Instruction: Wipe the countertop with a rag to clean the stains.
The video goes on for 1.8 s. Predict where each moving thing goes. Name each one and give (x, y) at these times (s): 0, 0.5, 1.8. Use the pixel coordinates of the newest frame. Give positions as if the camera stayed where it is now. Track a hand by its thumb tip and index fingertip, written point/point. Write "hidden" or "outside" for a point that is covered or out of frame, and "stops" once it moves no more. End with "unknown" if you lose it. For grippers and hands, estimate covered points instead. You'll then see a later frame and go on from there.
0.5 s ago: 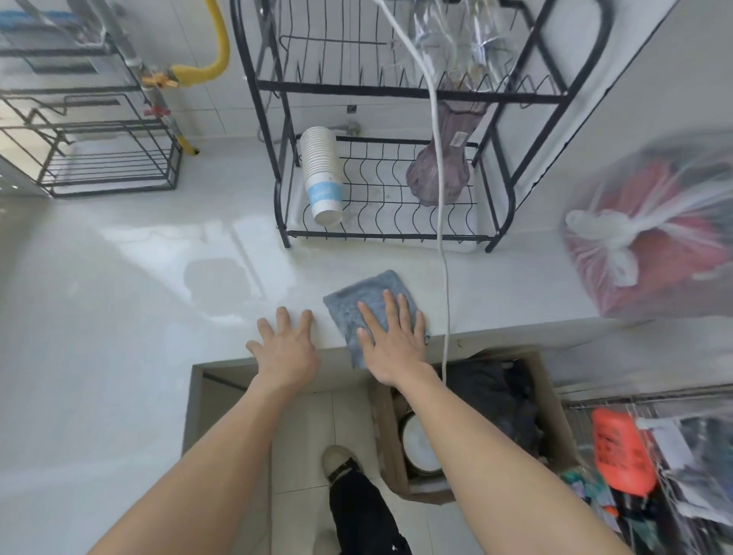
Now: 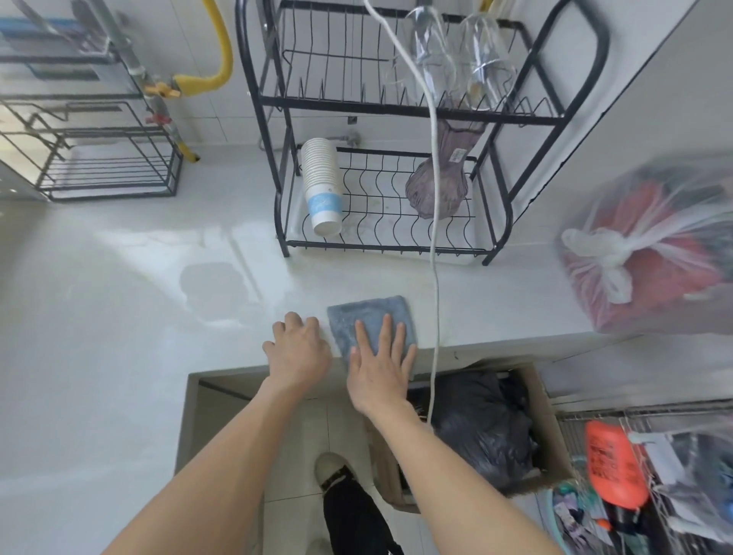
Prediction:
blue-gray rag: (372, 326) (352, 335) outside
left hand: (313, 341)/(310, 333) (344, 364)/(331, 330) outside
right hand: (357, 344)/(365, 315) (375, 351)/(361, 315) outside

